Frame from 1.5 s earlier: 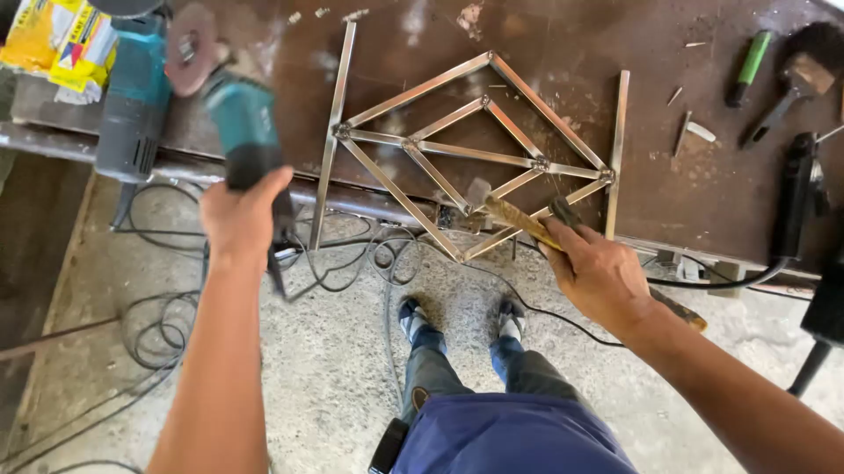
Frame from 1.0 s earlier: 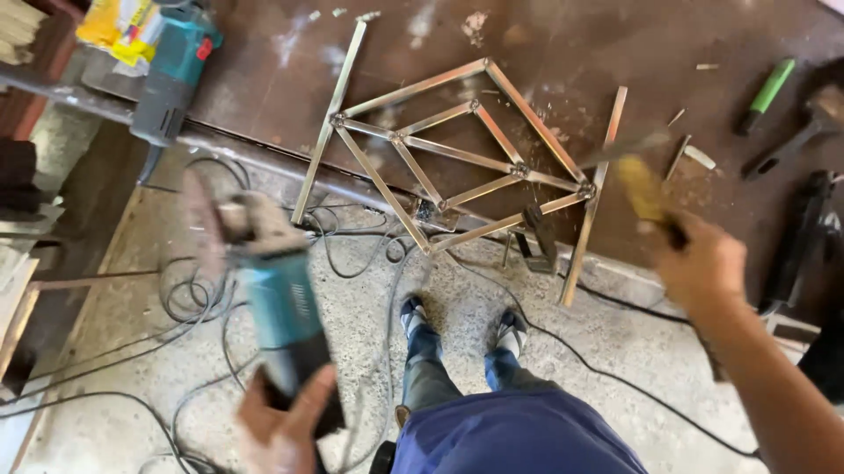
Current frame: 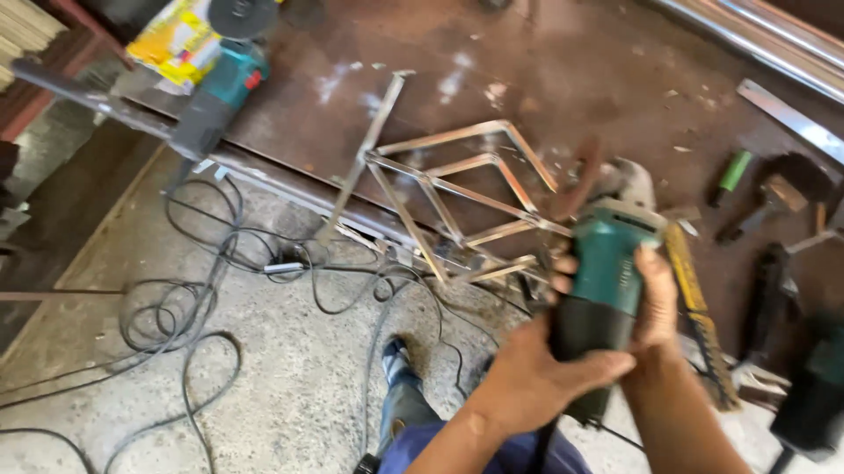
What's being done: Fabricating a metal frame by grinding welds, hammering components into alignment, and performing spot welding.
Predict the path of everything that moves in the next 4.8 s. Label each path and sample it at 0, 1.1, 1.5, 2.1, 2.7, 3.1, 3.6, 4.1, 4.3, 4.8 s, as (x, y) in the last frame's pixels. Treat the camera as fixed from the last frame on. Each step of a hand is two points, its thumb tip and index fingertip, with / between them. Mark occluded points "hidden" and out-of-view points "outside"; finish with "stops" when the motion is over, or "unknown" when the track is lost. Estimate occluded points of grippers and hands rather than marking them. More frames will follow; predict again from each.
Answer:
teal angle grinder with reddish disc: (604, 279) (570, 282) (572, 281) (571, 281) (571, 276) (574, 274) (594, 277) stops
left hand: (618, 368)/(598, 342) (542, 255)/(537, 269) (546, 255)/(548, 271) (548, 256)/(550, 271) (554, 252)/(555, 271) (556, 253)/(555, 270) (565, 241)/(572, 264) (556, 245)/(572, 266) (546, 255)/(570, 260) (543, 264)/(566, 262)
right hand: (646, 254)/(574, 238) (537, 294)/(552, 266) (539, 290)/(553, 263) (539, 292)/(555, 263) (541, 281)/(558, 256) (540, 278)/(557, 255) (565, 279)/(573, 267) (556, 282)/(578, 273) (573, 276)/(565, 256) (572, 283)/(563, 259)

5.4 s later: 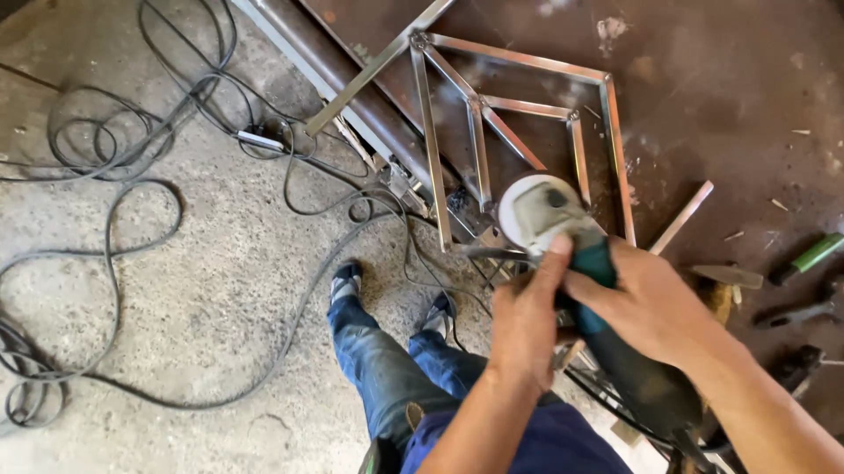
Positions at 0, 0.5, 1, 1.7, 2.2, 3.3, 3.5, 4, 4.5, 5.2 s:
teal angle grinder with reddish disc: (601, 304) (612, 316) (609, 318) (608, 310) (612, 318) (612, 326) (606, 336) (560, 348) (555, 352) (580, 318)
left hand: (558, 243)/(572, 269) (546, 250)/(580, 281) (544, 261)/(585, 283) (549, 253)/(584, 278) (547, 262)/(585, 289) (563, 258)/(583, 297) (565, 256)/(576, 300) (541, 258)/(549, 312) (545, 263)/(546, 321) (538, 252)/(573, 287)
right hand: (570, 282)/(577, 288) (580, 266)/(584, 278) (574, 272)/(580, 273) (589, 267)/(596, 280) (581, 272)/(592, 283) (593, 276)/(582, 276) (591, 277)/(579, 293) (568, 296)/(558, 322) (566, 302)/(555, 330) (566, 283)/(582, 311)

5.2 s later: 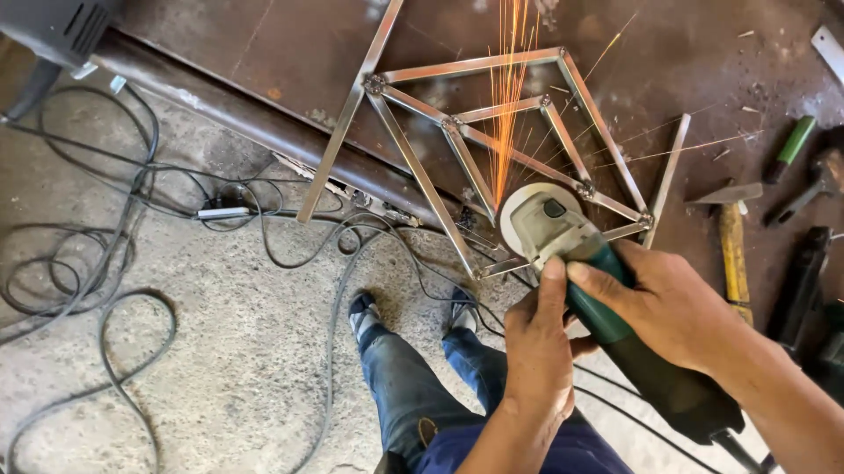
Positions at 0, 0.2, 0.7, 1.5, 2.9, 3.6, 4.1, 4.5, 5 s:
teal angle grinder with reddish disc: (611, 307) (614, 292) (624, 282) (625, 284) (648, 286) (671, 318) (649, 341) (630, 360) (621, 351)
left hand: (551, 264)/(592, 278) (552, 260)/(593, 265) (556, 265)/(593, 254) (552, 278)/(593, 266) (566, 269)/(619, 268) (606, 272)/(634, 286) (597, 276)/(618, 302) (586, 285)/(605, 324) (568, 287)/(601, 315)
right hand: (584, 276)/(606, 293) (587, 268)/(619, 278) (589, 262)/(609, 260) (582, 269)/(611, 259) (598, 255)/(635, 275) (644, 272)/(635, 287) (627, 287)/(630, 311) (614, 303)/(613, 335) (605, 307)/(618, 337)

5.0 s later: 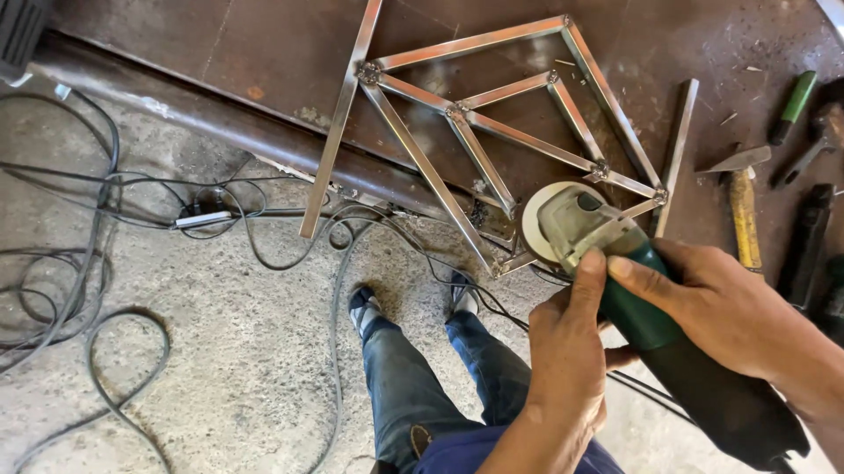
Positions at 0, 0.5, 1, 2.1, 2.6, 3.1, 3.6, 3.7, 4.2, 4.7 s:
teal angle grinder with reddish disc: (648, 316) (644, 306) (651, 279) (671, 242) (668, 236) (668, 236) (674, 242) (678, 238) (676, 248) (686, 250)
left hand: (586, 258)/(620, 281) (578, 265)/(625, 282) (581, 252)/(626, 254) (606, 253)/(633, 217) (599, 240)/(625, 212) (593, 246)/(631, 212) (587, 239)/(638, 218) (591, 232)/(637, 216) (586, 241)/(645, 223) (592, 236)/(654, 229)
right hand: (623, 272)/(639, 299) (614, 277)/(659, 297) (615, 258)/(658, 260) (631, 229)/(630, 209) (626, 221)/(644, 214) (627, 226)/(648, 217) (619, 220)/(667, 221) (624, 217)/(657, 217) (618, 228)/(667, 236) (626, 225)/(670, 236)

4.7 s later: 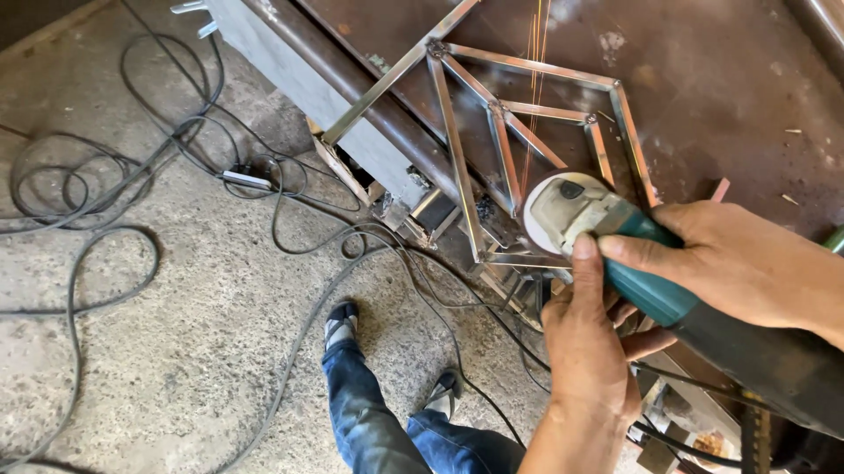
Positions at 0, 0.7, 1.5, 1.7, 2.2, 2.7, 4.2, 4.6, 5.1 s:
teal angle grinder with reddish disc: (662, 292) (666, 282) (661, 281) (661, 282) (662, 286) (658, 290) (647, 295) (639, 305) (677, 376)
left hand: (578, 243)/(637, 270) (582, 225)/(635, 259) (578, 229)/(636, 258) (575, 238)/(636, 267) (581, 236)/(639, 264) (579, 246)/(636, 269) (582, 247)/(620, 261) (595, 247)/(613, 276) (661, 284)/(654, 346)
right hand: (611, 253)/(651, 288) (617, 230)/(661, 277) (612, 237)/(665, 279) (607, 242)/(661, 283) (614, 245)/(648, 286) (614, 247)/(639, 290) (616, 272)/(636, 297) (616, 281)/(622, 298) (670, 345)/(649, 346)

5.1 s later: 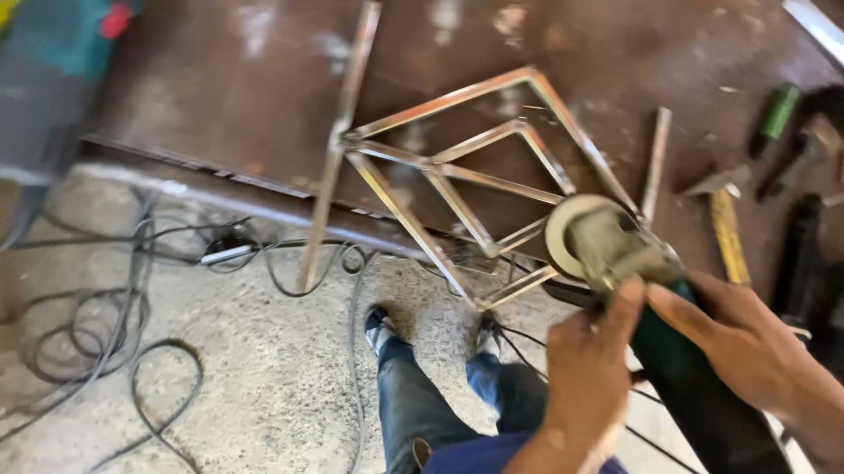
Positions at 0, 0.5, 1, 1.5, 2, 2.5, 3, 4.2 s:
teal angle grinder with reddish disc: (670, 340) (710, 358) (702, 305) (708, 305) (708, 299) (707, 308) (689, 342) (639, 377)
left hand: (634, 291)/(644, 325) (682, 316)/(686, 335) (680, 284)/(682, 303) (689, 286)/(690, 317) (687, 285)/(689, 317) (686, 283)/(687, 315) (642, 333)/(658, 337) (573, 364)/(616, 375)
right hand: (660, 302)/(645, 297) (691, 328)/(688, 340) (680, 276)/(668, 273) (686, 269)/(680, 267) (688, 254)/(683, 259) (693, 270)/(666, 260) (665, 306)/(650, 293) (599, 343)/(619, 347)

